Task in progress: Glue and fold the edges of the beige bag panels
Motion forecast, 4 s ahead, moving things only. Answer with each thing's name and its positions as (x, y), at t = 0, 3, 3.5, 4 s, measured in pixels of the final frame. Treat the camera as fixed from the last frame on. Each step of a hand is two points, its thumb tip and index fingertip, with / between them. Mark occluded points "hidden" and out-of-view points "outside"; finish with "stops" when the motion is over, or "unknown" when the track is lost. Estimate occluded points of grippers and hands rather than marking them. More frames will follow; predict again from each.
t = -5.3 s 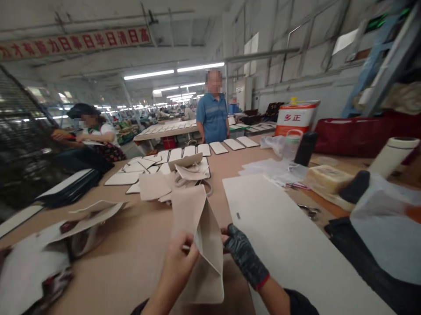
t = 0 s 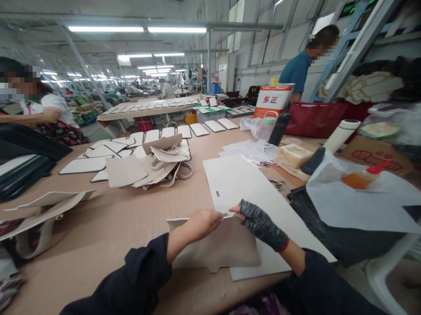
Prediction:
beige bag panel: (46, 202) outside (80, 250) (97, 253)
beige bag panel: (23, 224) (23, 224) outside outside
left hand: (220, 220)/(220, 225) (83, 199)/(78, 202) (133, 282)/(127, 267) (101, 250)/(103, 253)

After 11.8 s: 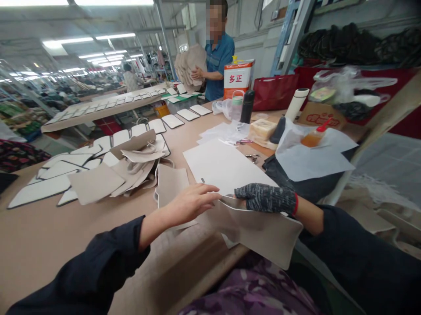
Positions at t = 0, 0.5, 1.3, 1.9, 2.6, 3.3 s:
beige bag panel: (249, 227) (227, 219) (228, 217) (225, 219) (226, 223) (226, 224)
left hand: (212, 204)/(219, 200) (204, 206)/(208, 205) (205, 210)/(212, 203) (207, 204)/(209, 204) (203, 205)/(206, 208) (220, 205)/(223, 205)
right hand: (243, 203)/(230, 201) (229, 198)/(222, 188) (224, 202)/(217, 201) (217, 201)/(218, 200) (247, 203)/(243, 198) (238, 203)/(239, 204)

